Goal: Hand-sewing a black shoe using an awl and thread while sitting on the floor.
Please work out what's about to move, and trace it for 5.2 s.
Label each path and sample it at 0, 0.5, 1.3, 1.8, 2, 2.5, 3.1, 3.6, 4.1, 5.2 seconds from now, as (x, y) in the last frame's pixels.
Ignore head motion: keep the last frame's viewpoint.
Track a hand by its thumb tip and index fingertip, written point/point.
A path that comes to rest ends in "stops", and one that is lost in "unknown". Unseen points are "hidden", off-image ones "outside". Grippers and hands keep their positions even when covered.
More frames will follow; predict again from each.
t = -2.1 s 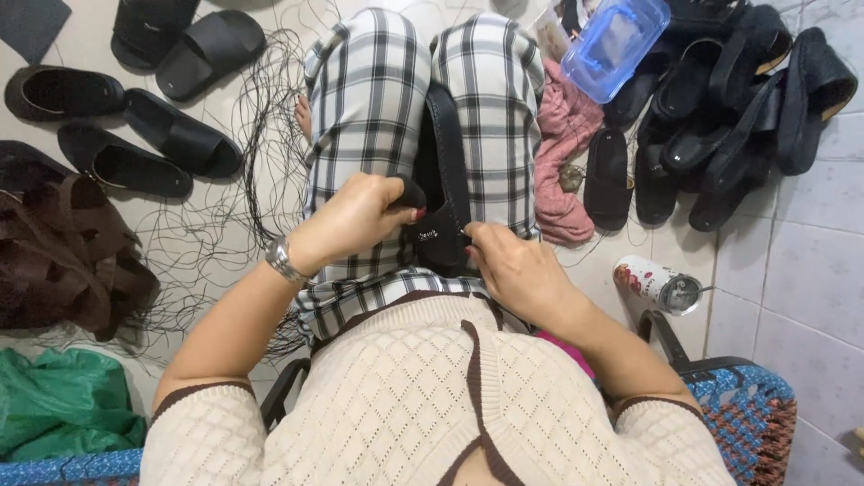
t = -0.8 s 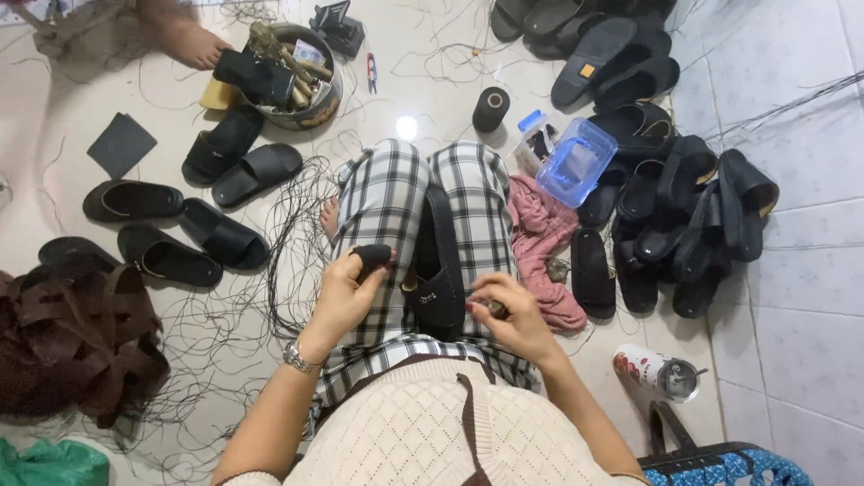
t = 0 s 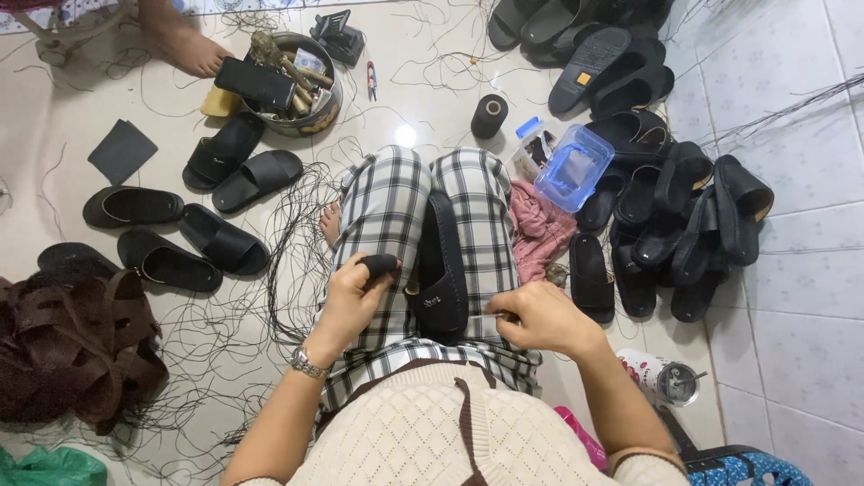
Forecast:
wooden-handled awl: (505, 315) (498, 308) (485, 307) stops
right hand: (502, 322)/(497, 318) (490, 318)/(486, 300) (481, 316)/(484, 308) (479, 315)/(485, 308) stops

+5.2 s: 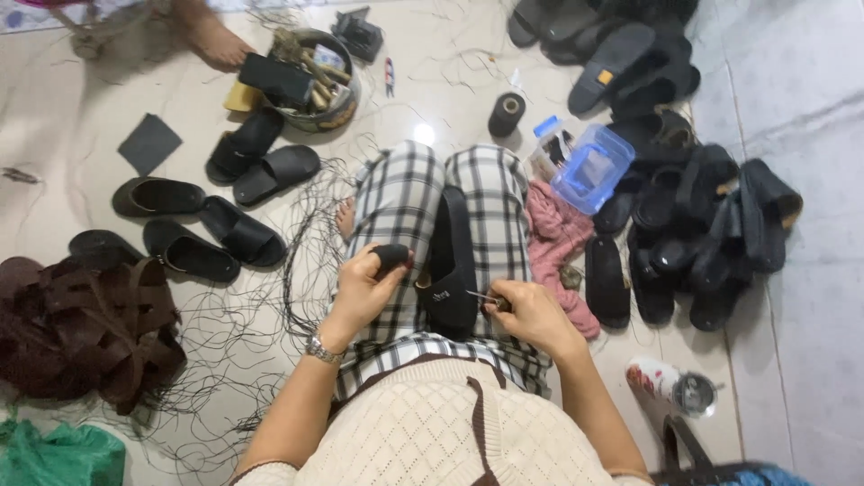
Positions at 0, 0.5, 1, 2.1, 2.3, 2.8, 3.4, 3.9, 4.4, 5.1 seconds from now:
black slide sandal: (451, 263) (451, 263) (451, 263) (451, 263) (451, 263) (451, 263) (456, 254) (452, 251) (450, 246) (453, 241)
wooden-handled awl: (495, 301) (496, 299) (700, 309) (503, 300) (509, 296) (510, 280) (503, 289) (489, 288) (475, 290) (446, 287)
black sewing thread: hidden hidden (594, 287) (475, 290) (469, 300) (487, 287) hidden hidden hidden (438, 288)
left hand: (401, 269)/(404, 259) (402, 268)/(404, 260) (301, 253)/(290, 259) (428, 310)/(429, 294) (417, 310)/(380, 320) (345, 302)/(341, 302) (443, 281)/(442, 279) (447, 285)/(447, 284) (402, 292)/(390, 298) (423, 297)/(430, 284)
right hand: (489, 311)/(500, 307) (488, 311)/(495, 307) (739, 294)/(724, 296) (484, 307)/(484, 287) (484, 292)/(489, 294) (501, 292)/(496, 273) (505, 301)/(476, 286) (498, 301)/(472, 289) (484, 307)/(469, 296) (449, 292)/(447, 288)

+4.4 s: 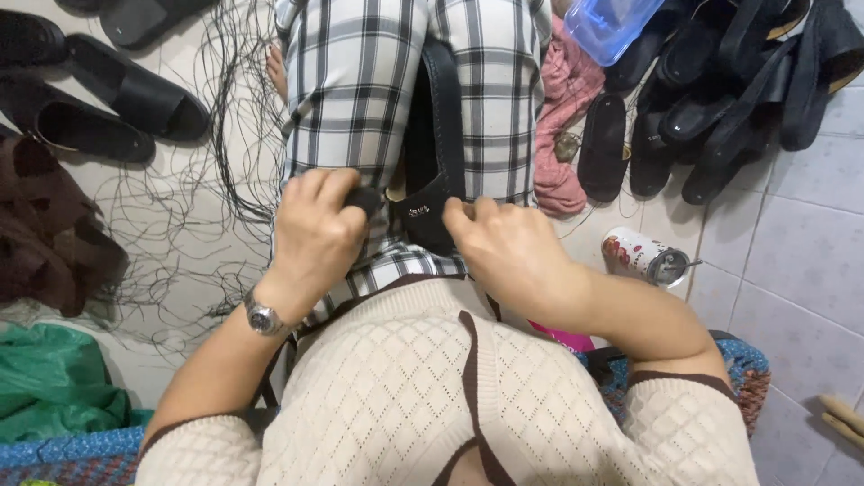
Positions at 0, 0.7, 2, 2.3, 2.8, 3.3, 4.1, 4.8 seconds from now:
wooden-handled awl: (467, 209) (432, 220) (567, 213) (556, 215) (507, 213) (510, 217) (516, 224) (522, 221)
black sewing thread: hidden (420, 216) (505, 204) (500, 205) (478, 205) (473, 210) (464, 216) hidden
left hand: (369, 207)/(353, 217) (399, 225)/(407, 205) (363, 176)/(374, 166) (366, 185)/(374, 166) (369, 181)/(371, 165) (196, 161)/(148, 151) (392, 226)/(344, 238) (383, 219)/(370, 227)
right hand: (479, 232)/(459, 216) (436, 226)/(433, 220) (547, 202)/(541, 209) (547, 206)/(530, 208) (510, 213)/(497, 198) (817, 165)/(820, 145) (477, 217)/(480, 222) (526, 226)/(499, 199)

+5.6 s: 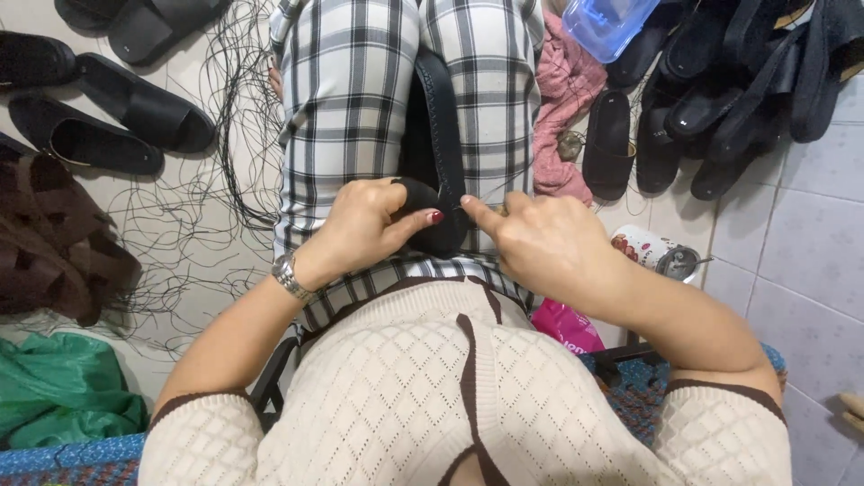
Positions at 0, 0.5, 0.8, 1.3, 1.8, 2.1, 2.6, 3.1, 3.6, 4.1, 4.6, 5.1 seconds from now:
wooden-handled awl: (497, 211) (494, 209) (481, 210) (466, 208) (520, 241) (516, 259) stops
left hand: (429, 211)/(416, 215) (430, 215)/(417, 217) (422, 218)/(414, 217) (424, 215)/(417, 209) (417, 214)/(418, 200) (348, 197)/(347, 203) (359, 190)/(344, 217) (357, 190)/(345, 207) (356, 190)/(346, 205) (355, 188)/(345, 205) (358, 189)/(345, 211) (357, 190)/(346, 213)
right hand: (508, 234)/(469, 204) (506, 229)/(474, 211) (490, 224)/(458, 211) (469, 219)/(460, 205) (525, 179)/(510, 127) (536, 173)/(508, 136) (497, 193)/(488, 145) (495, 195)/(494, 145) (492, 194)/(493, 143) (490, 197)/(493, 142) (488, 200)/(494, 145) (487, 208)/(494, 149)

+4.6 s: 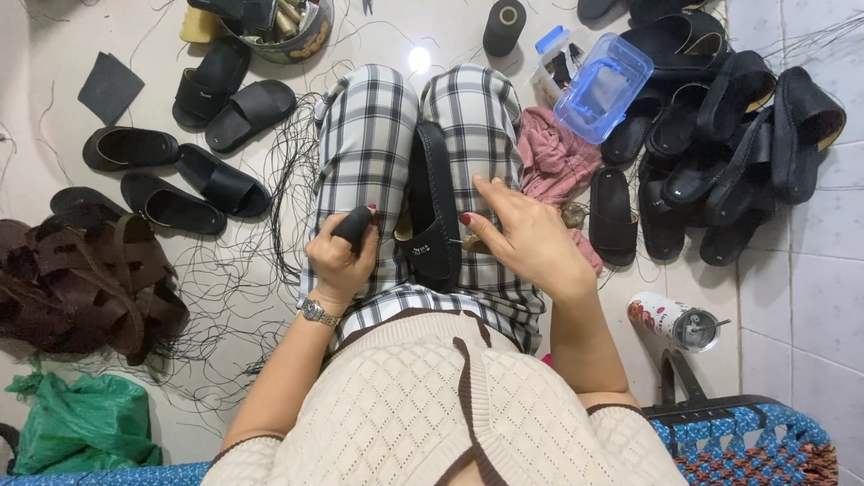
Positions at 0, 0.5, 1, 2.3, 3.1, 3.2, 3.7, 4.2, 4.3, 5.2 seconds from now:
wooden-handled awl: (474, 243) (474, 243) (474, 243) (474, 243) (460, 211) (453, 212) (451, 225) (450, 231) (448, 231) (483, 232)
left hand: (371, 222)/(359, 240) (371, 223)/(360, 241) (370, 223)/(360, 239) (369, 222)/(359, 239) (373, 234)/(364, 242) (383, 242)/(370, 253) (390, 225)/(399, 222) (415, 232)/(405, 239) (412, 239)/(404, 245) (392, 218)/(398, 203)
right hand: (465, 217)/(472, 180) (464, 224)/(472, 183) (464, 223)/(472, 182) (464, 221)/(473, 180) (460, 248)/(461, 207) (465, 244)/(463, 219) (461, 254)/(470, 249) (457, 253)/(459, 250) (456, 255)/(457, 248) (455, 258)/(456, 256)

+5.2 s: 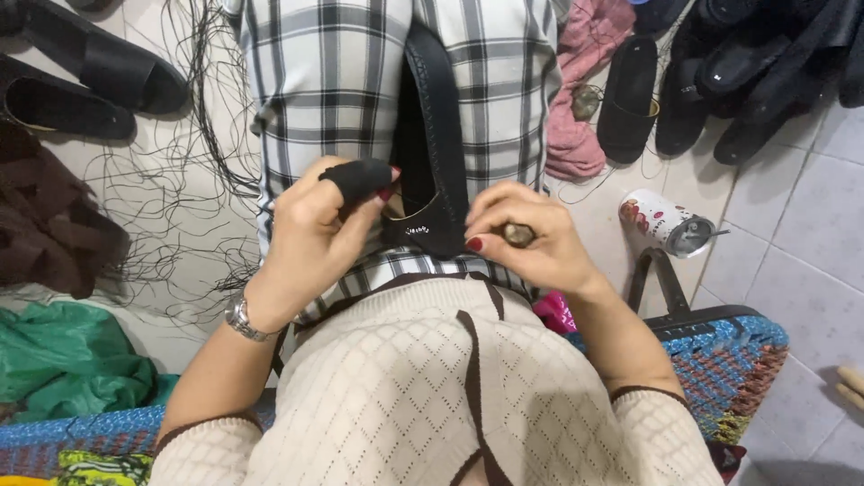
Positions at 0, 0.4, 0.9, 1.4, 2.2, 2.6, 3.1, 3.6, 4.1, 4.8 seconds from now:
wooden-handled awl: (517, 234) (554, 233) (571, 223) (587, 213) (532, 195) (508, 194) (503, 220) (510, 216) (502, 222) (489, 222)
black sewing thread: (462, 232) (492, 237) (512, 219) (503, 208) (475, 204) (457, 205) hidden hidden hidden hidden
left hand: (378, 193)/(386, 174) (381, 193)/(390, 177) (344, 192)/(335, 186) (352, 217)/(342, 181) (393, 236)/(344, 242) (372, 254)/(337, 281) (371, 241)/(370, 194) (412, 233)/(412, 226) (430, 233)/(431, 219) (408, 224)/(400, 226)
right hand: (467, 245)/(469, 241) (514, 249)/(525, 249) (681, 177)/(682, 175) (598, 207)/(575, 165) (485, 196)/(486, 207) (468, 195)/(466, 203) (505, 239)/(473, 208) (511, 231)/(469, 204) (522, 248)/(470, 202) (501, 247)/(473, 224)

